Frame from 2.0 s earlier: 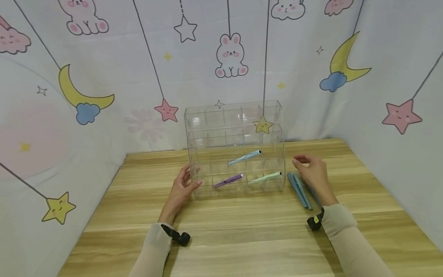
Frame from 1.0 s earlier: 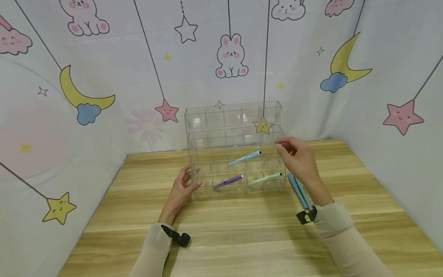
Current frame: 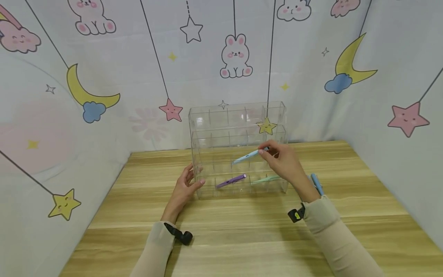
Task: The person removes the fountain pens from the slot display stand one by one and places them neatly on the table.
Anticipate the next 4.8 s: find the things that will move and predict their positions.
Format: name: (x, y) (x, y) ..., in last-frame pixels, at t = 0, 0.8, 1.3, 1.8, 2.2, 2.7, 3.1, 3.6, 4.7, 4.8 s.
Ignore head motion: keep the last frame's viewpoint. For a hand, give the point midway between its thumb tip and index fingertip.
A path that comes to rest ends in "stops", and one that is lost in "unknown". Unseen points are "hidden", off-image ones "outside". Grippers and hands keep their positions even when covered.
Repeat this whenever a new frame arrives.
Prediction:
light blue fountain pen: (251, 155) (273, 147) (284, 152) (293, 153) (306, 157) (316, 166) (323, 176) (326, 186) (327, 190) (327, 190)
right hand: (254, 151) (277, 129) (279, 131) (286, 131) (298, 135) (308, 144) (314, 155) (315, 165) (314, 172) (315, 172)

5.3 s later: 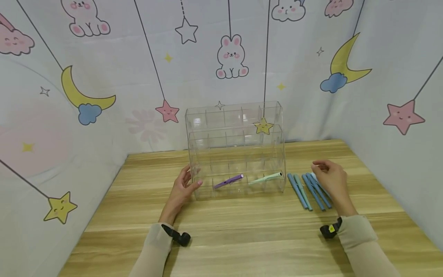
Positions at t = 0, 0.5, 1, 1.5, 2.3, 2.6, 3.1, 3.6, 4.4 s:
pale green fountain pen: (265, 178) (265, 178) (265, 178) (265, 178) (268, 178) (273, 175) (284, 168) (301, 173) (323, 176)
right hand: (307, 163) (297, 159) (283, 166) (271, 171) (275, 171) (279, 166) (289, 153) (298, 148) (308, 149)

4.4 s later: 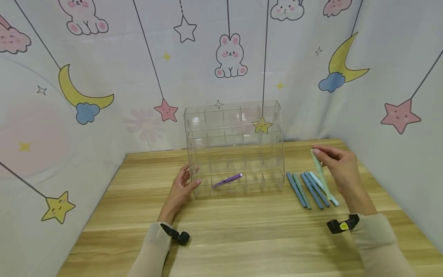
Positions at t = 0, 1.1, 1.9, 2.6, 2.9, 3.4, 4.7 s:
pale green fountain pen: (321, 175) (335, 181) (328, 187) stops
right hand: (307, 148) (318, 158) (312, 166) (313, 169) (313, 166) (310, 153) (284, 150)

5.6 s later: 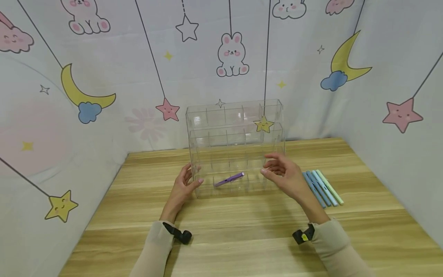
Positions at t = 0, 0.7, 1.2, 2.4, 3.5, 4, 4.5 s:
purple fountain pen: (229, 179) (229, 179) (230, 180) (237, 174) (288, 178) (299, 185) (299, 186)
right hand: (258, 163) (240, 168) (233, 172) (241, 169) (285, 158) (291, 162) (290, 162)

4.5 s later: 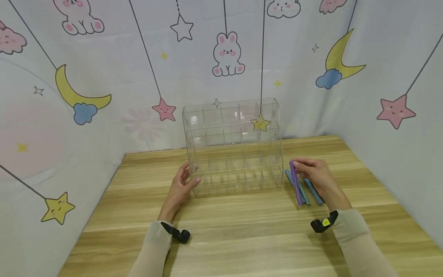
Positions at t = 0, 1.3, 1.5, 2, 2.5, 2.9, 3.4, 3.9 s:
purple fountain pen: (296, 184) (297, 194) (297, 197) (299, 204) (299, 205) (298, 209) (289, 212) (289, 212)
right hand: (286, 161) (287, 173) (287, 174) (288, 182) stops

